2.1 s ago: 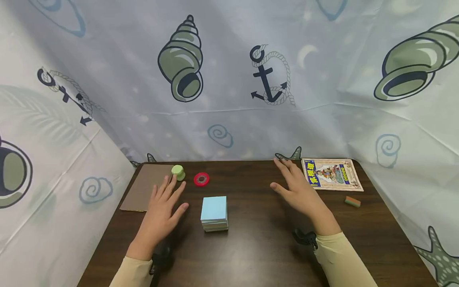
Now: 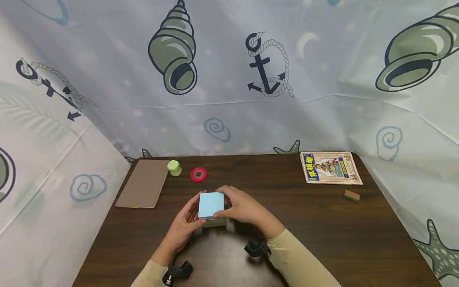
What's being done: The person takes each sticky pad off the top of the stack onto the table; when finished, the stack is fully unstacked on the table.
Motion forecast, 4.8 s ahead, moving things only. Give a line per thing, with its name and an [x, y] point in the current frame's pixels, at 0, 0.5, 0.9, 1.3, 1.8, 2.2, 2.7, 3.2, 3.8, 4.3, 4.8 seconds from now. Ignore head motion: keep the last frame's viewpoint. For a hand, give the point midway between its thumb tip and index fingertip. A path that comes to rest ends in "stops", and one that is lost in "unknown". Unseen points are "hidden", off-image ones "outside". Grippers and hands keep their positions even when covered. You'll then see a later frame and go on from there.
blue sticky note pad: [212, 204] [214, 200] [214, 195] [215, 193] [232, 177] stops
right hand: [209, 204] [212, 195] [214, 189] [218, 190] [232, 177] [232, 175] [229, 178] [228, 180] [231, 177] [221, 182] [209, 200]

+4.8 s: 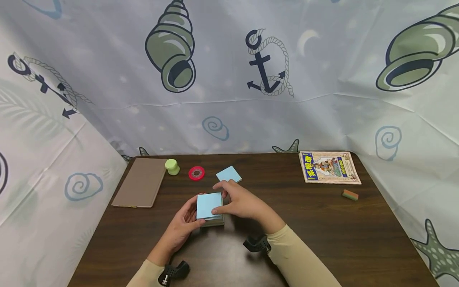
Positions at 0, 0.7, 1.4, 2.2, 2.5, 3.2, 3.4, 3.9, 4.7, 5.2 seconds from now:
blue sticky note pad: [209, 205] [209, 205] [214, 201] [225, 182] [234, 175] [251, 177] [253, 173] [256, 171] [253, 170] [252, 172]
right hand: [207, 200] [208, 205] [212, 199] [222, 179] [231, 170] [245, 166] [249, 165] [253, 166] [249, 169] [249, 172]

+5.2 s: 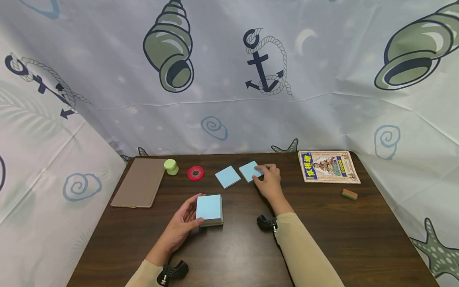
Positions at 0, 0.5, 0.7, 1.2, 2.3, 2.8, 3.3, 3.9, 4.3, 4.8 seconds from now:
blue sticky note pad: [209, 207] [209, 207] [209, 207] [209, 207] [209, 207] [209, 207] [211, 205] [219, 196] [229, 185] [253, 168]
right hand: [248, 172] [249, 170] [250, 168] [244, 163] [208, 200] [207, 205] [210, 203] [216, 194] [228, 178] [253, 164]

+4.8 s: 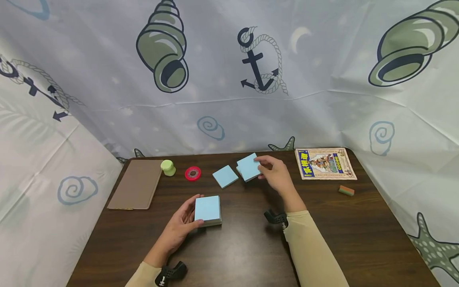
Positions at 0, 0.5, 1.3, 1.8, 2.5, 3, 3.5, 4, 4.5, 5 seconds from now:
blue sticky note pad: [250, 167] [265, 161] [272, 162] stops
right hand: [250, 163] [268, 158] [268, 162] [268, 164] [264, 156] [238, 167] [216, 189] [207, 202] [207, 204] [211, 202]

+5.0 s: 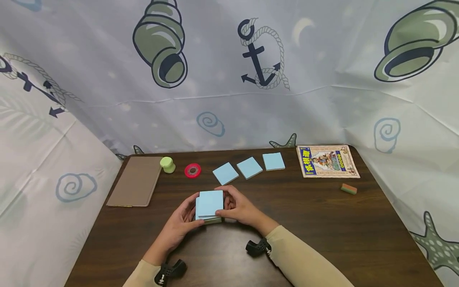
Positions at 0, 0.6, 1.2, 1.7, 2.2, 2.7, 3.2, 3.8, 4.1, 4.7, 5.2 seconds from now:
blue sticky note pad: [211, 203] [230, 199] [237, 200] [237, 200] [239, 200] [237, 200] stops
right hand: [210, 200] [229, 195] [232, 193] [233, 193] [234, 192] [235, 190] [225, 188] [208, 199] stops

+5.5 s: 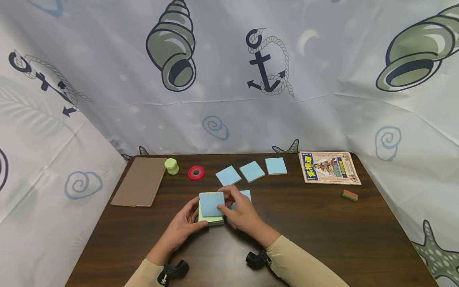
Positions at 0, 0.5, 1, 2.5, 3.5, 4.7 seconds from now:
blue sticky note pad: [212, 204] [233, 194] [256, 189] [265, 195] stops
right hand: [212, 198] [233, 191] [256, 185] [261, 189] [264, 186] [221, 195]

